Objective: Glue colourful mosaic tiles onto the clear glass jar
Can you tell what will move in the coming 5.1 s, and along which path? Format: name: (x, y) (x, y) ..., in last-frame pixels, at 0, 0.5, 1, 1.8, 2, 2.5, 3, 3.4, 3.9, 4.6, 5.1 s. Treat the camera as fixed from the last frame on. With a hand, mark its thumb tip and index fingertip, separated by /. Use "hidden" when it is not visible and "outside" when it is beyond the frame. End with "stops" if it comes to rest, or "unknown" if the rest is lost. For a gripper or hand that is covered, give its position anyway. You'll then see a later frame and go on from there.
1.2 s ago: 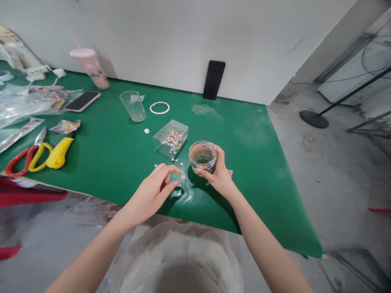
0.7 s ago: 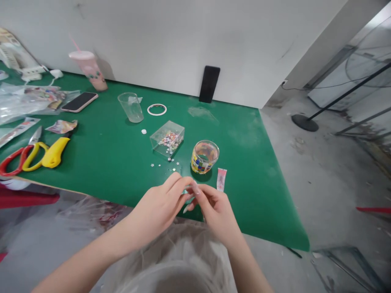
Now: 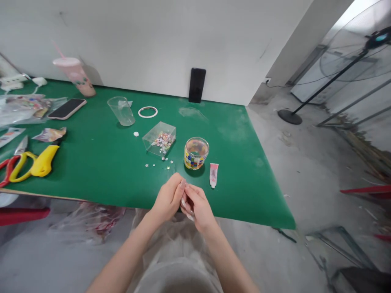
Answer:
pink glue tube: (213, 175) (213, 175) (208, 175) (205, 165) (204, 166) (202, 167) (201, 168) (200, 168) (200, 167) (223, 168) (214, 171)
left hand: (183, 181)/(182, 194) (172, 174)/(178, 191) (177, 172)/(178, 188) (178, 171)/(180, 187) (179, 171)/(181, 188) (181, 174)/(186, 191) (182, 176)/(188, 192) (182, 175)/(189, 191) (182, 174)/(187, 190) (178, 178)/(183, 193) (175, 179)/(175, 191)
right hand: (185, 183)/(186, 202) (215, 171)/(225, 188) (204, 176)/(211, 189) (197, 165)/(199, 172) (194, 167)/(194, 168) (192, 167)/(194, 164) (191, 168)/(193, 165) (191, 168)/(192, 166) (189, 168)/(190, 168) (210, 167)/(216, 159) (208, 167)/(222, 141)

